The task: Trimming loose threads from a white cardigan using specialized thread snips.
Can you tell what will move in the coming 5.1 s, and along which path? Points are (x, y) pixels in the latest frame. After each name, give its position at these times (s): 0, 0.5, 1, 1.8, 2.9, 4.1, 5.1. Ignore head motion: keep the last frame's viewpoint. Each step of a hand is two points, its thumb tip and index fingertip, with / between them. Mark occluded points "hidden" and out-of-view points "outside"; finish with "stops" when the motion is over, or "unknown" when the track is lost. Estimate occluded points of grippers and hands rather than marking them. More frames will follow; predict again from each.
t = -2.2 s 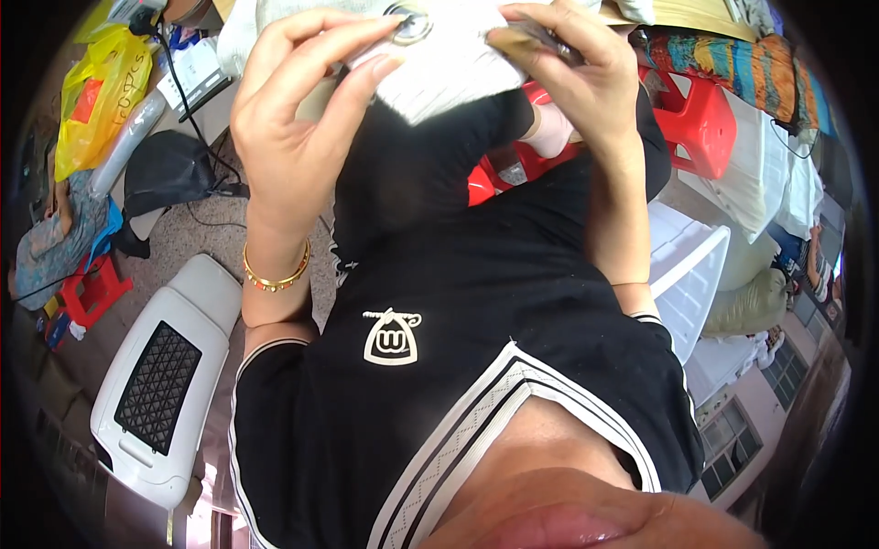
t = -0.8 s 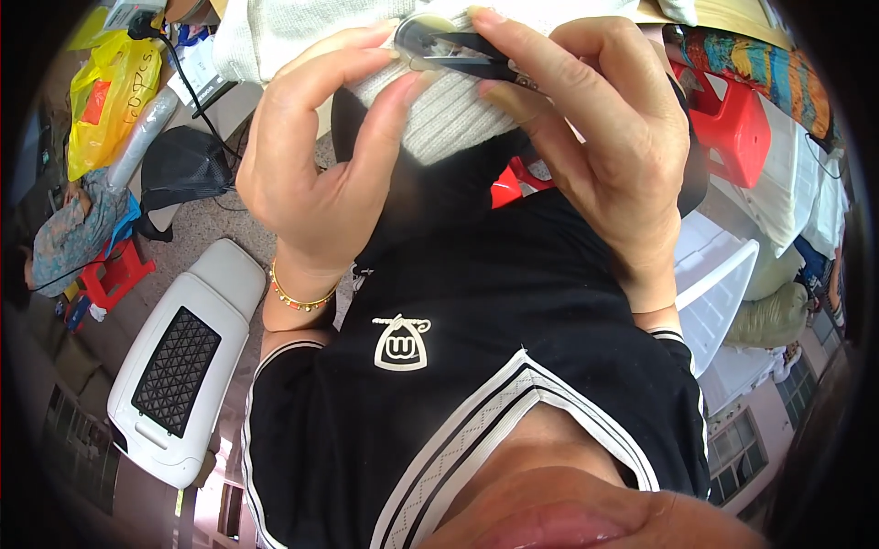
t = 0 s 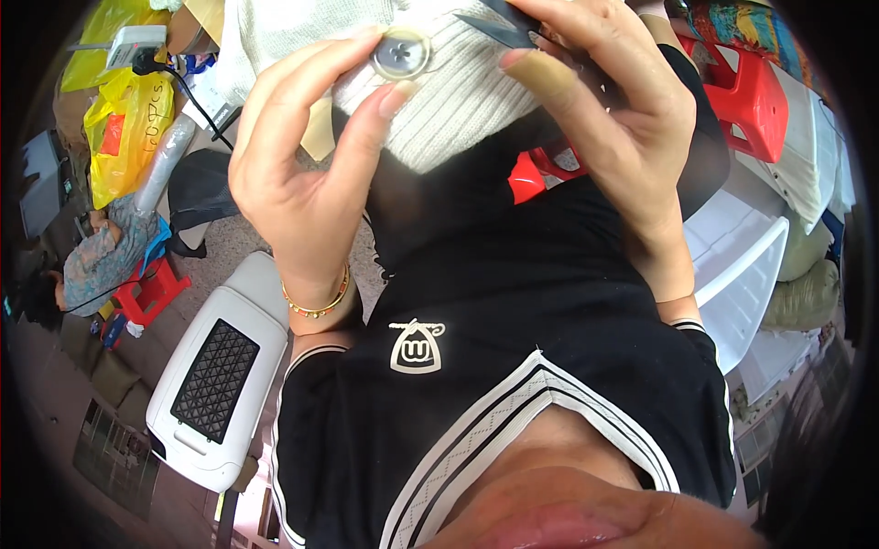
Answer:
white knit cardigan: (446, 75) (429, 63) (407, 69) (420, 79) (421, 130) (425, 151) (444, 145)
metal thread snips: (519, 30) (510, 77) (496, 111) (496, 127) (445, 101) (457, 114) (479, 93)
left hand: (396, 87)/(362, 42) (319, 86)/(314, 77) (334, 51)/(347, 32) (366, 103)/(330, 44) (375, 122)/(347, 120) (380, 146)/(356, 114) (390, 144)/(393, 137)
right hand: (500, 76)/outside (487, 116)/(474, 39) (489, 138)/(474, 70) (492, 150)/(475, 88) (495, 126)/(430, 62) (476, 143)/(427, 66) (444, 108)/(362, 75)

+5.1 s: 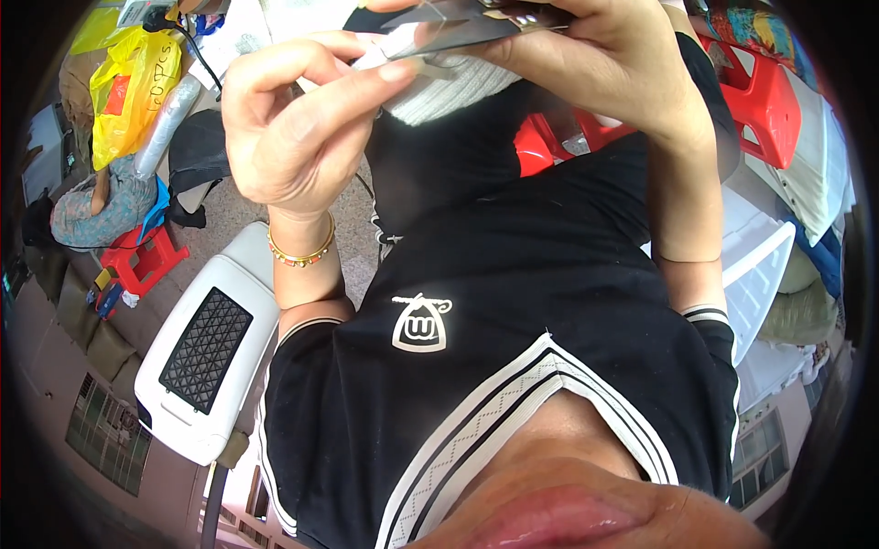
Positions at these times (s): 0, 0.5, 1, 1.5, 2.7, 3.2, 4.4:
white knit cardigan: (450, 82) (456, 50) (437, 73) (428, 77) (433, 62) (415, 68) (449, 17)
metal thread snips: (488, 22) (519, 59) (545, 95) (504, 136) (570, 46) (469, 44) (591, 55)
left hand: (395, 83)/(398, 64) (369, 61)/(354, 19) (365, 67)/(361, 36) (376, 73)/(373, 56) (384, 58)/(356, 44) (359, 48)/(334, 28) (378, 112)/(346, 57)
right hand: (452, 38)/outside outside (505, 85)/(473, 3) (488, 85)/(482, 54) (496, 73)/outside (497, 94)/(497, 14) (576, 80)/(574, 16)

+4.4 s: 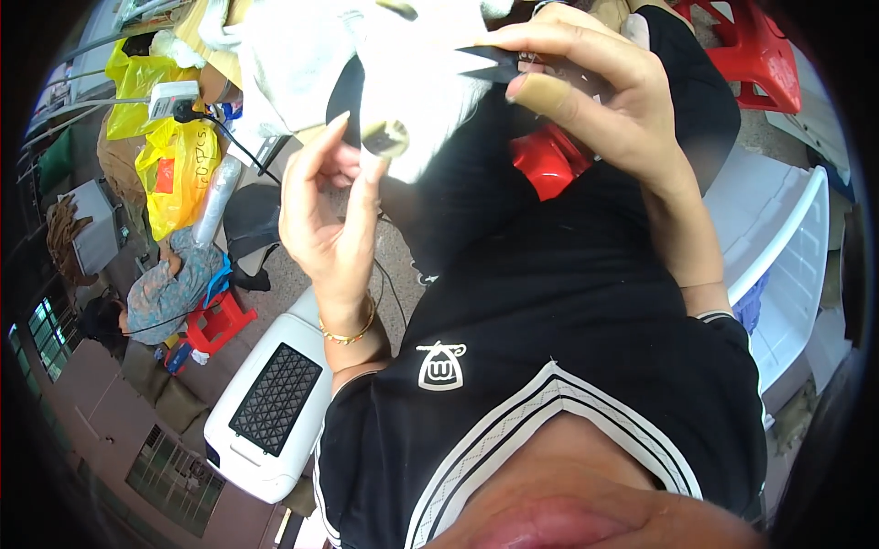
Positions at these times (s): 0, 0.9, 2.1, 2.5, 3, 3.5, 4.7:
white knit cardigan: (412, 71) (417, 129) (422, 107) (416, 108) (416, 108) (408, 110) (403, 119)
metal thread snips: (515, 66) (435, 66) (419, 28) (439, 55) (410, 61) (400, 64) (371, 65)
left hand: (379, 166)/(339, 127) (384, 114)/(353, 91) (364, 78)/(345, 73) (351, 80)/(330, 72) (354, 83)/(332, 72) (337, 87)/(320, 75) (323, 69)/(311, 61)
right hand: (509, 93)/(489, 37) (414, 81)/(370, 33) (393, 65)/(390, 45) (460, 82)/(424, 16) (440, 65)/(404, 21) (432, 62)/(397, 22) (436, 88)/(452, 68)

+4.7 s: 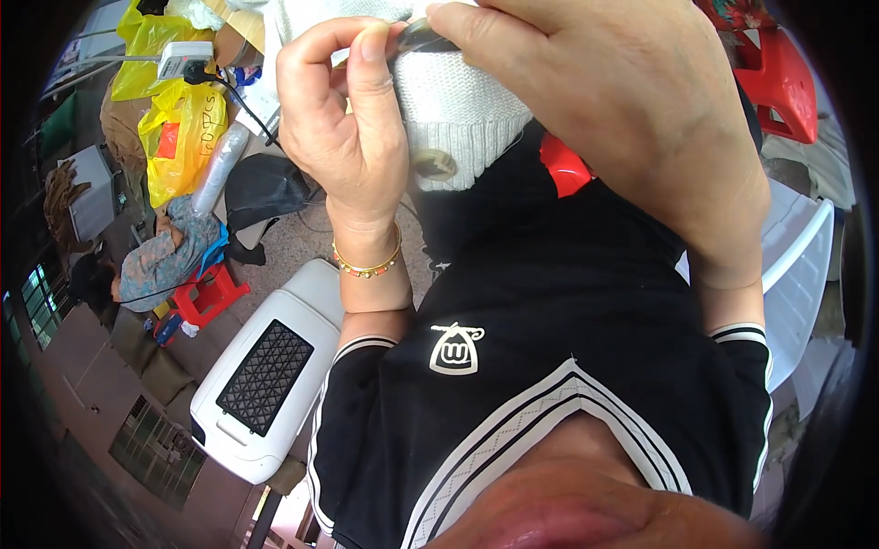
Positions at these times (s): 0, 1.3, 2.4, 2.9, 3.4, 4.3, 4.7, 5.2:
white knit cardigan: (453, 99) (446, 131) (460, 92) (461, 88) (457, 85) (461, 76) stops
metal thread snips: (426, 38) (536, 116) (478, 35) (473, 41) (457, 28) (486, 20) (472, 11) (456, 14)
left hand: (365, 38)/(352, 29) (383, 226)/(401, 199) (381, 39)/(372, 30) (379, 27)/(386, 13) (360, 31)/(361, 11) (382, 32)/(394, 13) stops
right hand: (496, 72)/(510, 54) (533, 144)/(498, 80) (500, 68)/outside (477, 57)/outside (456, 40)/outside (503, 50)/outside (496, 31)/outside (485, 36)/outside

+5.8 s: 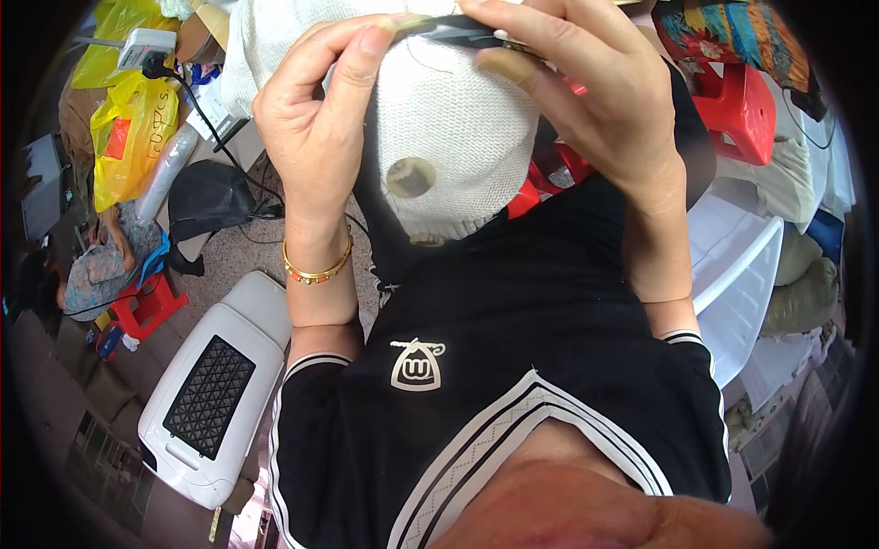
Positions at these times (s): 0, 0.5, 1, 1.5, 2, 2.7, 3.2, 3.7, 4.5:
white knit cardigan: (450, 96) (451, 94) (454, 86) (456, 49) (463, 49) (428, 154) (426, 163) (442, 157) (432, 146)
metal thread snips: (481, 34) (475, 38) (503, 42) (526, 65) (530, 119) (472, 289) (495, 91) (474, 98) (488, 72)
left hand: (378, 38)/(389, 21) (374, 38)/(387, 19) (364, 36)/(394, 23) outside outside (318, 186)/(326, 131) (343, 147)/(344, 84) (368, 127)/(368, 70) (350, 110)/(337, 79)
right hand: (497, 62)/outside (488, 62)/(472, 6) (506, 68)/(485, 15) (482, 84)/(483, 50) (527, 125)/(506, 97) (484, 283)/(459, 271) (486, 133)/(461, 52) (492, 126)/(453, 67) (479, 108)/(469, 27)

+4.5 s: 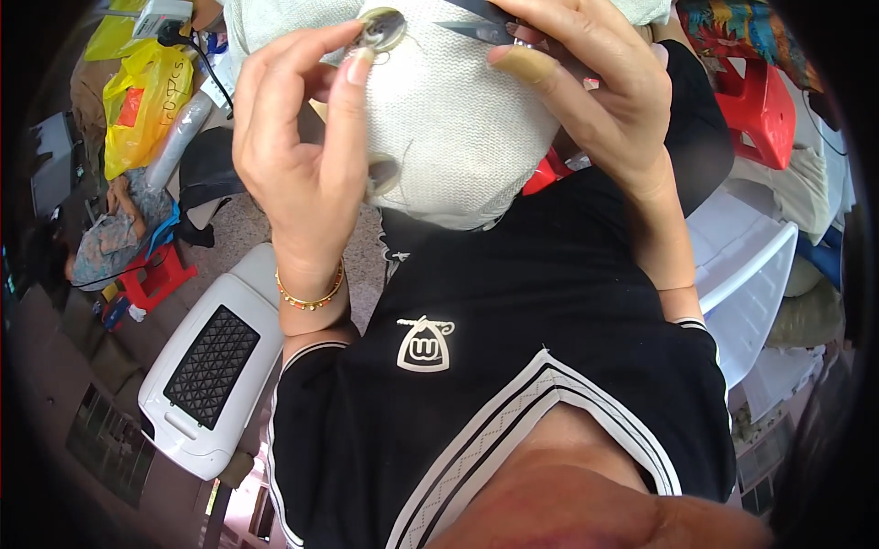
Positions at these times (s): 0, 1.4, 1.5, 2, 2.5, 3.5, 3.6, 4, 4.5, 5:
white knit cardigan: (446, 96) (452, 95) (454, 92) (435, 90) (424, 95) (437, 15) (437, 15) (462, 22) (466, 6) (463, 26)
metal thread snips: (505, 27) outside outside (452, 22) (408, 20) (477, 80) (519, 93) (558, 36) outside outside
left hand: (364, 63)/(352, 32) (394, 55)/(357, 37) (380, 41)/(352, 29) (349, 31)/(335, 34) (342, 37)/(325, 36) (294, 14)/(279, 4) outside outside outside outside
right hand: (496, 63)/outside (453, 5)/outside (453, 9)/outside (468, 46)/outside (446, 49)/(451, 10) (490, 105)/(456, 50) (522, 120)/(491, 63) (543, 67)/(529, 11) (553, 3)/outside outside

